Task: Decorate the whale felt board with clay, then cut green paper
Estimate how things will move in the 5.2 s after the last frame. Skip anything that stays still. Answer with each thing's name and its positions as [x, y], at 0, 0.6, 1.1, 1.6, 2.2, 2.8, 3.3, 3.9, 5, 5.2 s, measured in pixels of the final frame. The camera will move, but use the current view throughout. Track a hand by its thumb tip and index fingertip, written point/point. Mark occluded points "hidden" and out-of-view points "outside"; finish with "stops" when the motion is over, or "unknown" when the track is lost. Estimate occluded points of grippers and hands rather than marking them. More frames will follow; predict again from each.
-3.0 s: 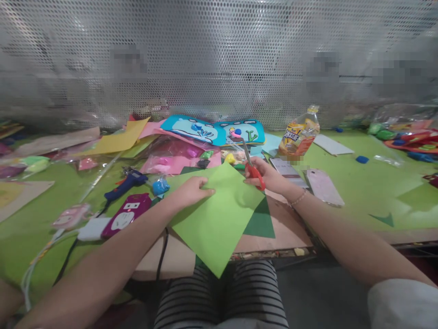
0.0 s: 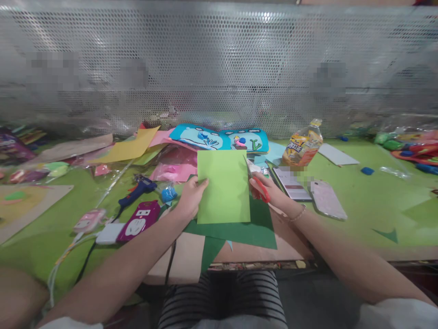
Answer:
light green paper sheet: [223, 187] [223, 186] [222, 187] [223, 188] [224, 189] [225, 190] [225, 192] [225, 193] [225, 197] [226, 199]
left hand: [211, 180]/[208, 179] [210, 179]/[206, 178] [210, 179]/[207, 179] [210, 180]/[207, 179] [212, 181]/[209, 182] [211, 182]/[209, 185] [211, 182]/[207, 188] [209, 177]/[205, 188] [212, 179]/[213, 183] [212, 180]/[213, 185]

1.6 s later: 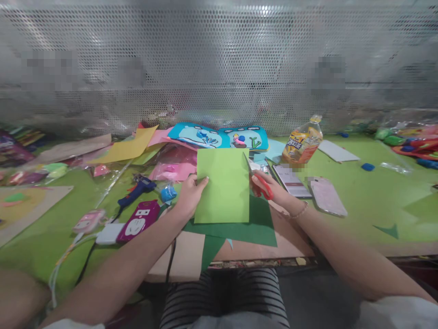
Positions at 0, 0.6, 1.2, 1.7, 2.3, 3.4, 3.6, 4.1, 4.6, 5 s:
light green paper sheet: [222, 186] [224, 188] [224, 189] [225, 190] [225, 192] [225, 196] [225, 197] [225, 200] [225, 203] [225, 205]
red-handled scissors: [257, 179] [259, 179] [259, 181] [259, 181] [258, 179] [260, 180] [262, 180] [263, 180] [264, 182] [270, 184]
left hand: [210, 178]/[207, 178] [211, 179]/[209, 180] [211, 181]/[209, 183] [211, 181]/[207, 187] [208, 176]/[204, 186] [211, 178]/[213, 181] [212, 178]/[212, 183] [213, 180]/[213, 183] [214, 181]/[212, 188] [216, 183]/[213, 190]
right hand: [251, 177]/[254, 186] [252, 177]/[255, 186] [251, 178]/[256, 186] [251, 178]/[258, 185] [251, 178]/[258, 186] [252, 181]/[259, 185] [252, 183]/[260, 184] [254, 183]/[260, 185] [256, 185]/[261, 186] [261, 187]/[257, 184]

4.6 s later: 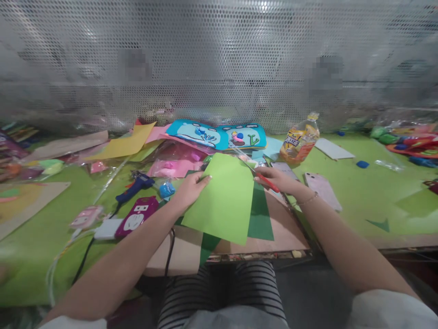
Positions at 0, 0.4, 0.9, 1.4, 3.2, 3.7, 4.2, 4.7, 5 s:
light green paper sheet: [222, 198] [223, 201] [222, 201] [221, 193] [220, 182] [221, 182] [221, 182] [222, 183] [209, 181]
red-handled scissors: [261, 178] [267, 180] [269, 180] [270, 168] [253, 177] [252, 178] [252, 179] [255, 175] [252, 175]
left hand: [212, 177]/[209, 185] [214, 179]/[211, 186] [214, 180]/[212, 186] [211, 176]/[207, 182] [205, 171]/[203, 171] [207, 172]/[205, 171] [208, 171]/[206, 171] [207, 172]/[205, 172] [210, 181]/[214, 178]
right hand: [254, 181]/[258, 182] [258, 183]/[254, 180] [260, 184]/[254, 181] [260, 164]/[259, 167] [247, 174]/[253, 183] [245, 174]/[252, 184] [244, 175]/[251, 184] [247, 172]/[253, 179] [244, 177]/[245, 177]

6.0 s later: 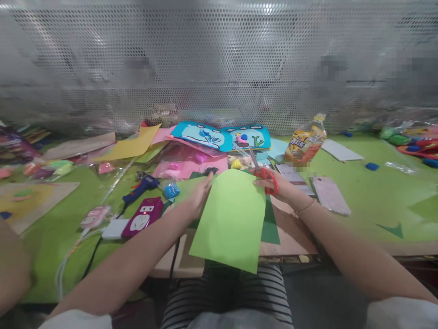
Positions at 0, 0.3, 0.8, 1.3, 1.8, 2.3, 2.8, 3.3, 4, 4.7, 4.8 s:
light green paper sheet: [231, 218] [235, 219] [227, 196] [228, 195] [228, 197] [227, 196] [227, 196] [226, 193] [224, 190] stops
red-handled scissors: [261, 174] [260, 174] [258, 177] [260, 180] stops
right hand: [253, 184]/[250, 174] [252, 185]/[253, 177] [253, 178]/[252, 177] [254, 178]/[257, 188] [252, 177]/[256, 188] [252, 177]/[257, 187] [252, 178]/[256, 188] [251, 179]/[255, 188] [251, 181]/[254, 187] stops

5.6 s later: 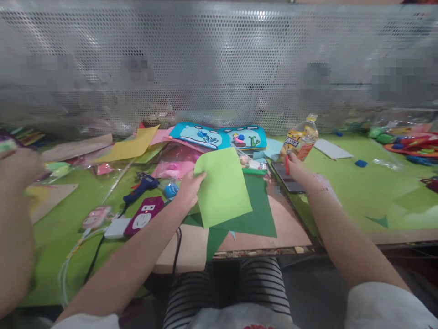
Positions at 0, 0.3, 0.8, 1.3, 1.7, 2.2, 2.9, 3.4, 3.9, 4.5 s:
light green paper sheet: [222, 186] [223, 187] [224, 189] [226, 202] [222, 189] [224, 190] [224, 191] [224, 191] [224, 193] [225, 198]
red-handled scissors: [277, 167] [283, 163] [280, 163] [276, 164] [258, 177] stops

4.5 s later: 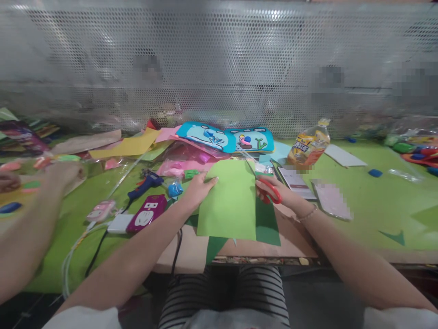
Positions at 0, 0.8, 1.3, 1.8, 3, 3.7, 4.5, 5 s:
light green paper sheet: [228, 200] [229, 204] [229, 209] [228, 214] [229, 216] [228, 215] [227, 193] [230, 192]
red-handled scissors: [263, 184] [267, 186] [271, 187] [272, 189] [273, 190] [273, 191] [265, 183] [261, 185]
left hand: [219, 179]/[219, 178] [221, 182]/[220, 181] [222, 184]/[222, 184] [225, 189]/[224, 189] [229, 191]/[226, 190] [227, 191]/[225, 189] [218, 175]/[216, 173] [218, 173]/[215, 172]
right hand: [254, 182]/[260, 190] [257, 185]/[258, 183] [259, 190]/[269, 192] [261, 193]/[271, 194] [262, 195]/[272, 195] [264, 195]/[272, 197] [258, 180]/[263, 187] [252, 183]/[259, 193]

